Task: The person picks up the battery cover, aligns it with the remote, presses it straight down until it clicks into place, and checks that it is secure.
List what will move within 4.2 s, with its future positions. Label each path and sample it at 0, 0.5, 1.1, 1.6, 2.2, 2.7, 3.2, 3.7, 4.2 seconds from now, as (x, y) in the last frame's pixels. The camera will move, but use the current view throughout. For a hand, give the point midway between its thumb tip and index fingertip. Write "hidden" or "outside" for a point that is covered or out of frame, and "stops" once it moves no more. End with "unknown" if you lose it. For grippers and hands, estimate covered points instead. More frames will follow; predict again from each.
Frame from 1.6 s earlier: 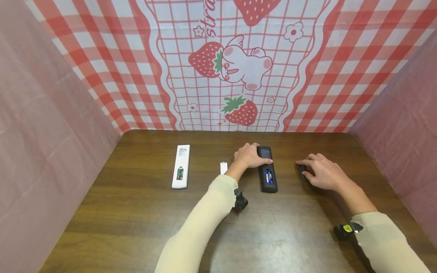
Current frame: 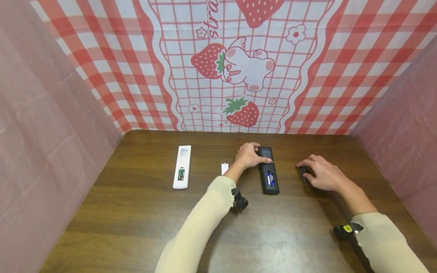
right hand: (303, 171) (305, 171) (305, 167) (309, 165) stops

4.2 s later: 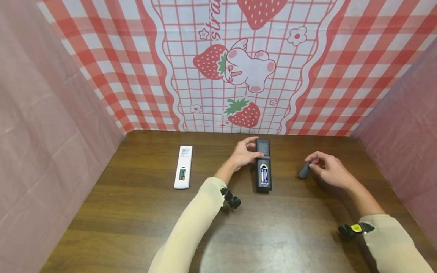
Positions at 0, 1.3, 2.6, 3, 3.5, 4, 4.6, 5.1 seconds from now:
black remote control: (264, 165) (253, 163) (240, 159) (238, 158) (237, 155) stops
black battery cover: (304, 170) (296, 168) (281, 167) (277, 167) (275, 165) (273, 165) stops
left hand: (265, 146) (256, 144) (241, 141) (239, 140) (237, 138) stops
right hand: (310, 164) (302, 161) (286, 160) (283, 159) (281, 159) (279, 158) stops

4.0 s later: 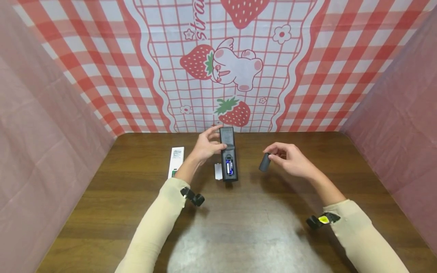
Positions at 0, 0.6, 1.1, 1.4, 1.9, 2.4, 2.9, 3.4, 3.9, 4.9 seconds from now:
black remote control: (229, 154) (228, 153) (229, 153) (232, 153) (233, 154) (233, 153) (234, 153) (235, 154) stops
black battery cover: (264, 162) (263, 163) (262, 163) (261, 164) (260, 165) (259, 164) (256, 164) (253, 164) (250, 164) (245, 167)
left hand: (228, 136) (228, 134) (229, 134) (230, 135) (231, 136) (232, 135) (234, 135) (235, 136) (237, 135) (239, 137)
right hand: (270, 155) (269, 156) (268, 156) (266, 156) (265, 157) (264, 157) (261, 157) (258, 156) (255, 156) (249, 158)

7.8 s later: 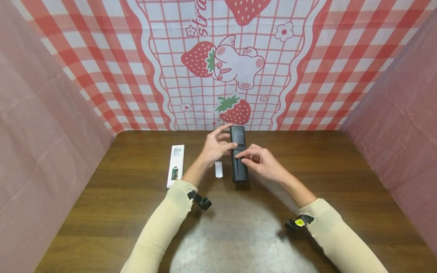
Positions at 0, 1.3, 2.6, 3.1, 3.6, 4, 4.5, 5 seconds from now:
right hand: (244, 159) (246, 155) (250, 146) stops

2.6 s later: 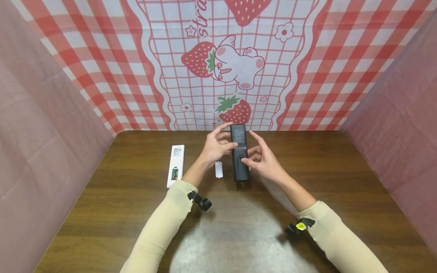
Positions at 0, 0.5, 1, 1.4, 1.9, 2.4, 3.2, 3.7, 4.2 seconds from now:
black remote control: (240, 153) (240, 153) (240, 153) (240, 153) (241, 154) (241, 154) (246, 157) (251, 158) (256, 158)
black battery cover: (241, 167) (241, 168) (241, 168) (242, 168) (242, 168) (242, 168) (247, 171) (251, 172) (257, 174)
left hand: (239, 133) (239, 134) (240, 134) (240, 134) (240, 135) (241, 135) (246, 138) (250, 139) (254, 140)
right hand: (250, 146) (249, 148) (249, 148) (249, 148) (249, 149) (249, 149) (254, 151) (258, 152) (264, 153)

